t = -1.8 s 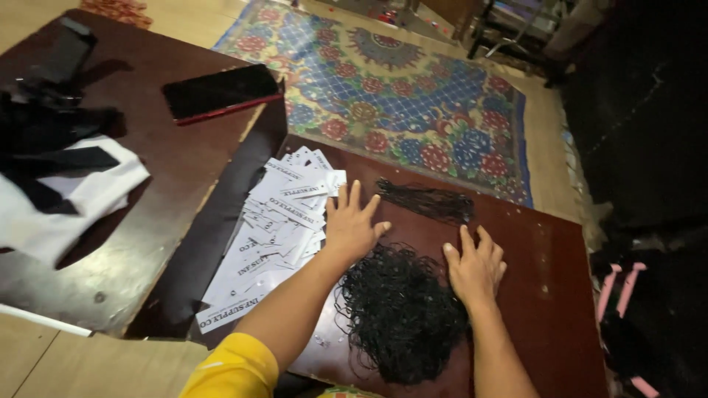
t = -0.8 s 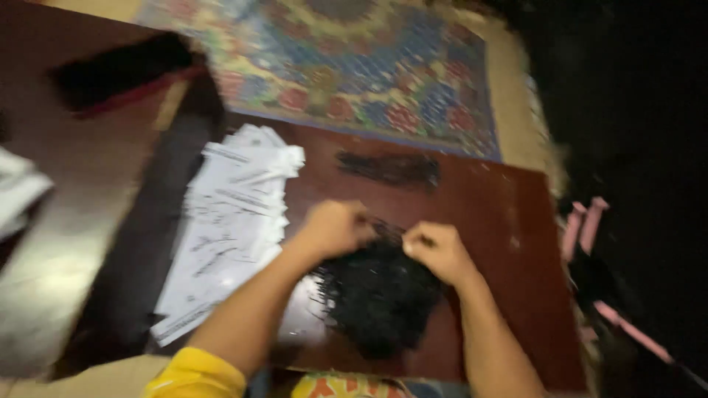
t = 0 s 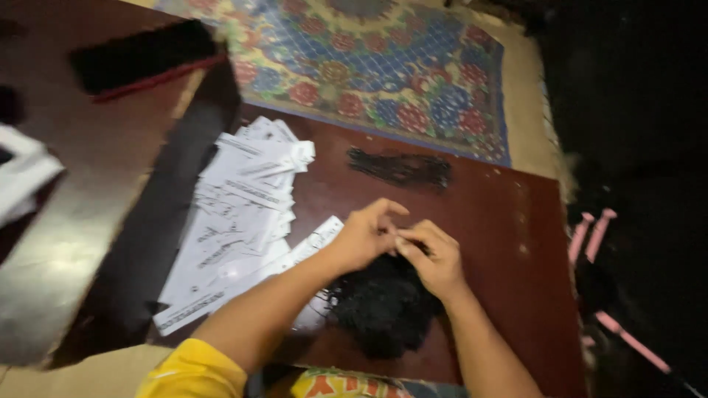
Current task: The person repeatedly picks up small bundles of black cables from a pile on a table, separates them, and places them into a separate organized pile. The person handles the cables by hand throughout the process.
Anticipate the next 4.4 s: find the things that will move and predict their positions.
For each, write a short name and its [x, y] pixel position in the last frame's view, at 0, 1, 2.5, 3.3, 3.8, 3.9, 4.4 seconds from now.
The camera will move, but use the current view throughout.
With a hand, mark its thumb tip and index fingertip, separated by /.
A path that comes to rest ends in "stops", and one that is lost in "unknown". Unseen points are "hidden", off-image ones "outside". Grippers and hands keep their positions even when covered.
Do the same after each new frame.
thin black cable: [395, 233] [413, 229] [413, 233] [397, 205] stops
left hand: [397, 243]/[406, 214] [394, 227]/[391, 212] [393, 226]/[395, 186] [349, 190]/[341, 189] [350, 200]/[346, 189] [349, 205]/[351, 189] [352, 207]/[349, 186]
right hand: [397, 242]/[399, 235] [435, 228]/[439, 219] [426, 227]/[427, 227] [442, 219]/[445, 216] [442, 219]/[443, 215] [442, 222]/[442, 216] [434, 223]/[439, 212]

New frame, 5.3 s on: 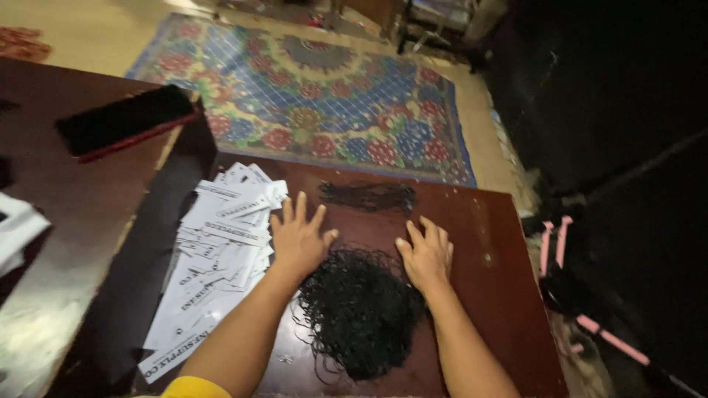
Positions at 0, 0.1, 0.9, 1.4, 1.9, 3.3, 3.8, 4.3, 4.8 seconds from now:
left hand: [335, 233]/[322, 211] [335, 232]/[322, 211] [338, 236]/[321, 211] [338, 236]/[320, 209] [340, 232]/[320, 208] [340, 232]/[322, 198] [347, 239]/[341, 212] [348, 238]/[339, 207] [349, 236]/[338, 206]
right hand: [399, 242]/[410, 226] [399, 242]/[410, 225] [399, 244]/[409, 225] [399, 244]/[409, 227] [399, 244]/[411, 223] [392, 229]/[413, 189] [390, 220]/[389, 182] [394, 212]/[395, 188] [406, 228]/[410, 195]

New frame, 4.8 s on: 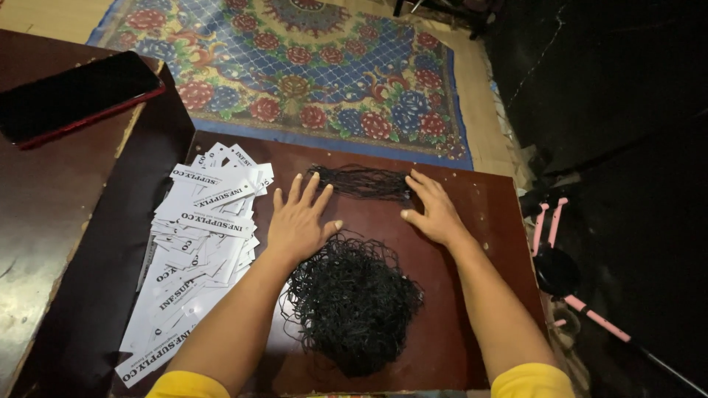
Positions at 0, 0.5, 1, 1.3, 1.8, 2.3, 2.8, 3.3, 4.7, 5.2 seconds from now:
thin black cable: hidden hidden [362, 245] [368, 242] [367, 257] [366, 256] [368, 254] [365, 250] [365, 245] [365, 226]
left hand: [341, 223]/[329, 190] [322, 206]/[317, 178] [349, 266]/[344, 252] [347, 248]/[348, 244] [367, 259]/[374, 251] [365, 249]/[367, 232] [359, 264]/[365, 262] [355, 255]/[354, 257] [343, 250]/[344, 252] [324, 212]/[325, 219]
right hand: [402, 213]/[406, 178] [412, 214]/[417, 192] [373, 262]/[374, 259] [387, 248]/[384, 248] [369, 265]/[373, 266] [372, 265]/[375, 265] [376, 257]/[378, 256] [375, 258]/[370, 256] [386, 246]/[383, 250] [407, 237]/[405, 232]

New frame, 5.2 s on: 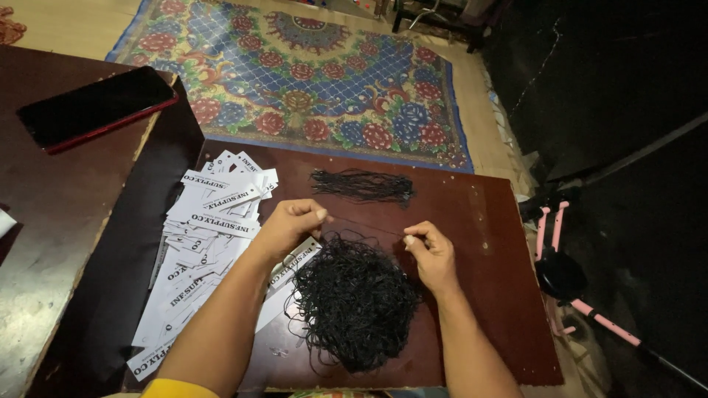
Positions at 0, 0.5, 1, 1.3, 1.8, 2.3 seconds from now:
thin black cable: [367, 226] [357, 223] [356, 220] [354, 221] [355, 232] [355, 235]
left hand: [327, 212]/[328, 219] [312, 207]/[313, 214] [303, 194]/[306, 205] [312, 197]/[311, 208] [315, 197]/[315, 200] [307, 194]/[308, 194]
right hand: [408, 237]/[406, 232] [399, 245]/[400, 239] [409, 237]/[408, 248] [407, 241]/[406, 250] [392, 260]/[394, 260] [387, 257]/[380, 258]

